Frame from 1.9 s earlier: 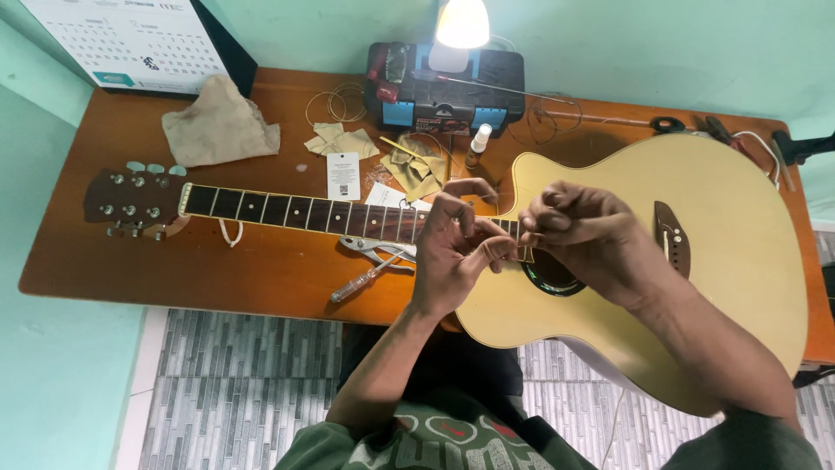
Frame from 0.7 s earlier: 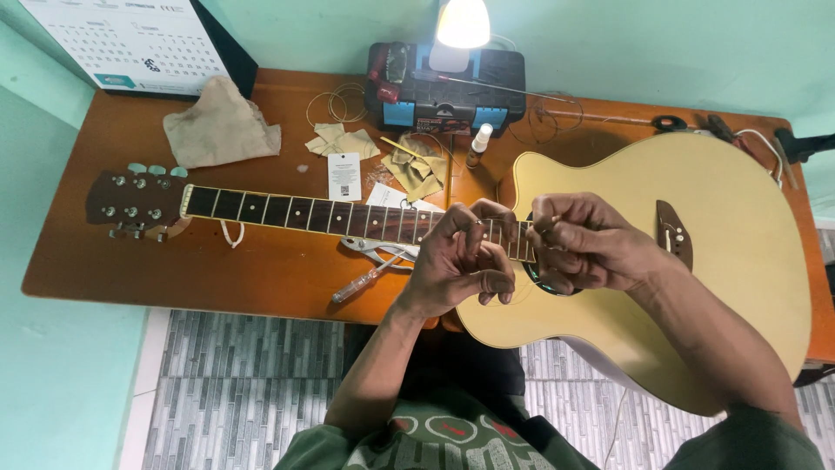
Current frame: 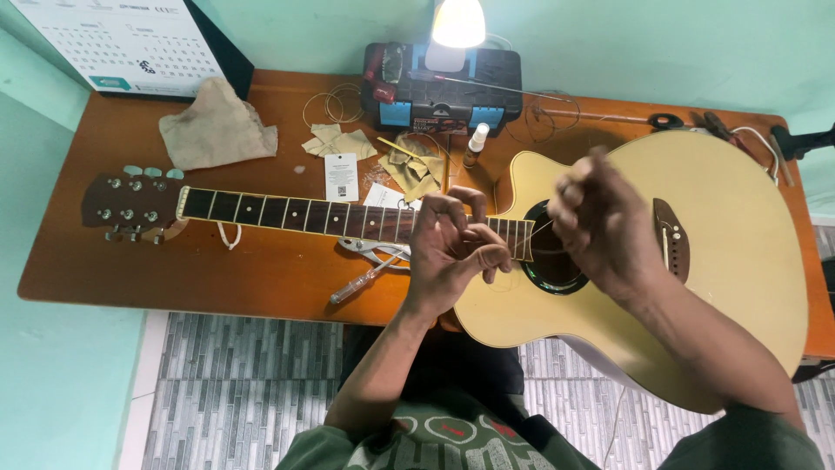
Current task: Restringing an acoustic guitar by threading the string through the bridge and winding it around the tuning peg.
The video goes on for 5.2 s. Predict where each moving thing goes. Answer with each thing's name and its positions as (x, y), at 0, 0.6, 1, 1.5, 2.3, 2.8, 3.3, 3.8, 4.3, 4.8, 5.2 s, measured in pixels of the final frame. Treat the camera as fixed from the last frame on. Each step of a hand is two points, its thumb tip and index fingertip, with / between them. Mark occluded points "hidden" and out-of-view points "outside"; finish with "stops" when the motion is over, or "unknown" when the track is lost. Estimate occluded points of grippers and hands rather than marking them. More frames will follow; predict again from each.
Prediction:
thin coiled metal guitar string: (528, 236) (519, 219) (520, 218) (502, 215) (502, 218) (507, 218) (500, 224) (496, 216) (498, 225) stops
left hand: (508, 248)/(468, 230) (458, 207)/(394, 151) (475, 234)/(487, 203) (424, 196)/(467, 192) (465, 218)/(483, 211) (513, 236)/(512, 230) (493, 222)/(496, 224) (479, 220)/(483, 230) (488, 228)/(490, 228) (489, 219)/(487, 213) (509, 233)/(508, 223)
right hand: (598, 148)/(585, 180) (584, 169)/(601, 190) (589, 187)/(596, 174) (566, 178)/(623, 96) (533, 213)/(524, 203) (524, 218)/(517, 205) (519, 211)/(499, 215) (525, 216)/(497, 202) (517, 233)/(489, 212) (487, 258)/(488, 214) (549, 257)/(480, 210)

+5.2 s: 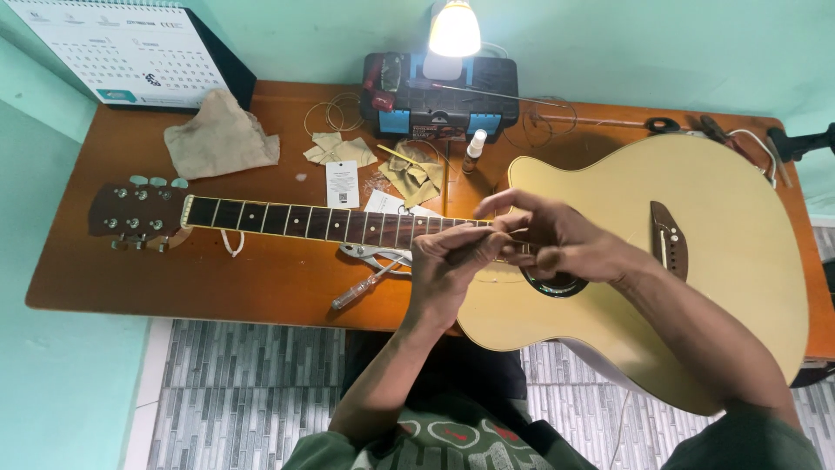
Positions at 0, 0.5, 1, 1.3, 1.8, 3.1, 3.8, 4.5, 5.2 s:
thin coiled metal guitar string: (498, 227) (499, 225) (500, 226) (493, 220) (480, 223) (493, 223) (476, 235) (498, 227) (495, 219)
left hand: (505, 237)/(504, 228) (493, 231)/(491, 225) (498, 230)/(493, 224) (478, 222)/(476, 218) (466, 215)/(466, 212) (418, 209)/(411, 205) (463, 228)/(464, 242) (485, 229)/(490, 223) (472, 219)/(473, 217)
right hand: (543, 259)/(477, 215) (518, 244)/(481, 190) (541, 230)/(487, 205) (528, 209)/(498, 179) (527, 254)/(477, 207) (587, 233)/(572, 247) (495, 226)/(482, 211) (501, 224)/(481, 210) (533, 223)/(502, 178)

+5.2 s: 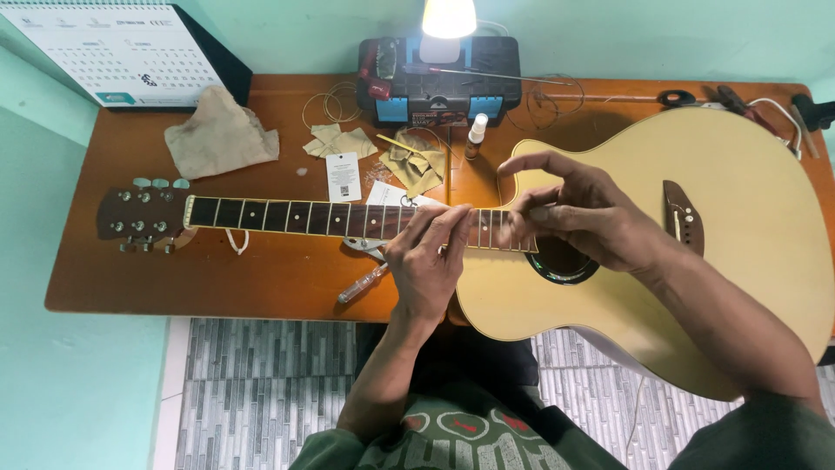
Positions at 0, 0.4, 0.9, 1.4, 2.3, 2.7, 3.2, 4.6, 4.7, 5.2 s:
thin coiled metal guitar string: (496, 211) (493, 215) (497, 217) (491, 213) (489, 234) (489, 238) (493, 250) (489, 253) stops
left hand: (473, 212)/(473, 210) (467, 212)/(469, 211) (479, 222)/(481, 217) (458, 208)/(458, 205) (470, 221)/(470, 220) (475, 225)/(474, 225) (468, 224)/(472, 229) (456, 222)/(459, 225) (449, 218)/(452, 219) (467, 221)/(468, 222)
right hand: (535, 215)/(501, 169) (523, 239)/(502, 208) (527, 225)/(494, 207) (523, 242)/(506, 157) (502, 233)/(501, 190) (499, 233)/(491, 202) (499, 228)/(496, 227) (521, 224)/(520, 219) (508, 247)/(503, 257) (476, 252)/(479, 243)

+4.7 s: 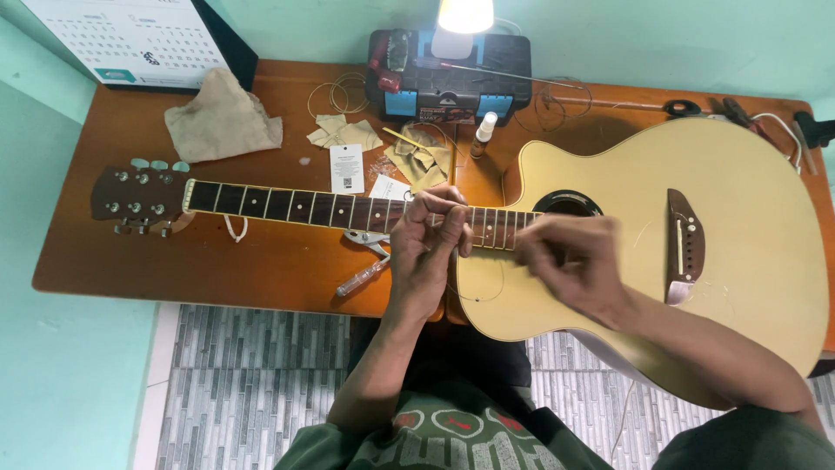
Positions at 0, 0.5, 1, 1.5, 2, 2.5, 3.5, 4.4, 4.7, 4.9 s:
thin coiled metal guitar string: (496, 255) (496, 250) (496, 247) (496, 244) (485, 234) (487, 235) (508, 191) (538, 194) (545, 201) (533, 201)
left hand: (461, 213)/(464, 214) (479, 217)/(479, 218) (463, 206)/(467, 209) (459, 209)/(464, 213) (426, 203)/(428, 203) (459, 212)/(461, 217) (439, 209)/(446, 206) (456, 228)/(469, 207) (490, 244)/(485, 234) (477, 234)/(476, 229)
right hand: (517, 245)/(512, 255) (485, 249)/(488, 239) (500, 239)/(505, 240) (513, 244)/(509, 237) (540, 239)/(533, 244) (520, 249)/(491, 227) (570, 162)/(580, 180) (606, 122)/(612, 140) (595, 129)/(602, 152) (588, 144)/(591, 153)

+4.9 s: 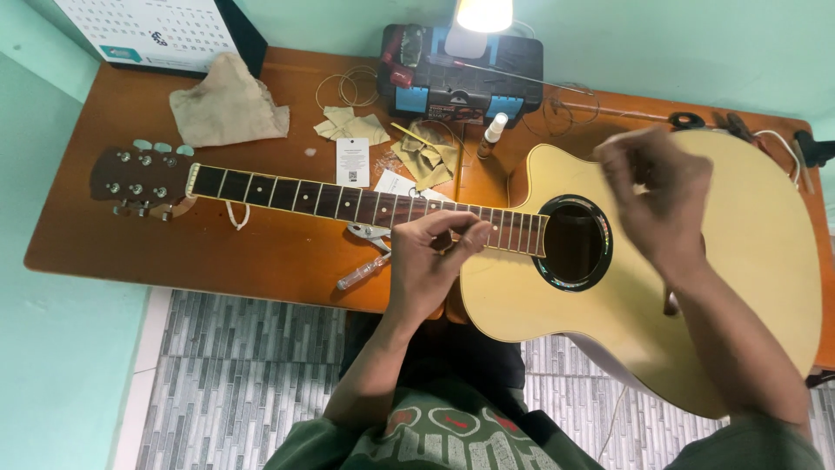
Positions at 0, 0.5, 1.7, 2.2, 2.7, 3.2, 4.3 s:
thin coiled metal guitar string: (545, 202) (501, 229) (506, 219) (513, 213) (504, 217) (494, 233) (508, 225)
left hand: (489, 233)/(487, 228) (489, 217)/(493, 221) (493, 215)/(499, 212) (492, 217)/(494, 215) (468, 208)/(466, 199) (463, 216)/(462, 220) (498, 224)/(502, 224)
right hand: (603, 149)/(606, 158) (513, 220)/(500, 206) (533, 245)/(501, 181) (556, 237)/(543, 149) (570, 259)/(512, 205) (523, 250)/(528, 237) (516, 224)/(505, 204)

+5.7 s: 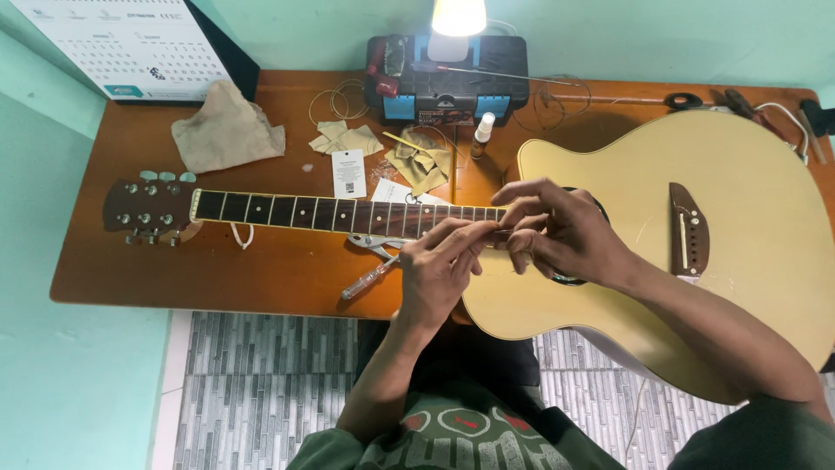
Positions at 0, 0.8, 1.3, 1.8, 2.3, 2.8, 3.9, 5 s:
thin coiled metal guitar string: (504, 235) (505, 237) (485, 232) (474, 234) (495, 239) (488, 233) (492, 228) (510, 236)
left hand: (483, 236)/(495, 226) (500, 237)/(499, 233) (452, 213)/(461, 223) (455, 219)/(455, 229) (484, 232)/(492, 229) (471, 221)/(477, 222) (476, 222)/(486, 225) (498, 245)/(506, 234)
right hand: (507, 239)/(494, 200) (527, 187)/(491, 218) (495, 259)/(481, 218) (487, 249)/(474, 216) (504, 232)/(502, 250) (498, 239)/(500, 227) (506, 219)/(499, 198) (519, 224)/(512, 231)

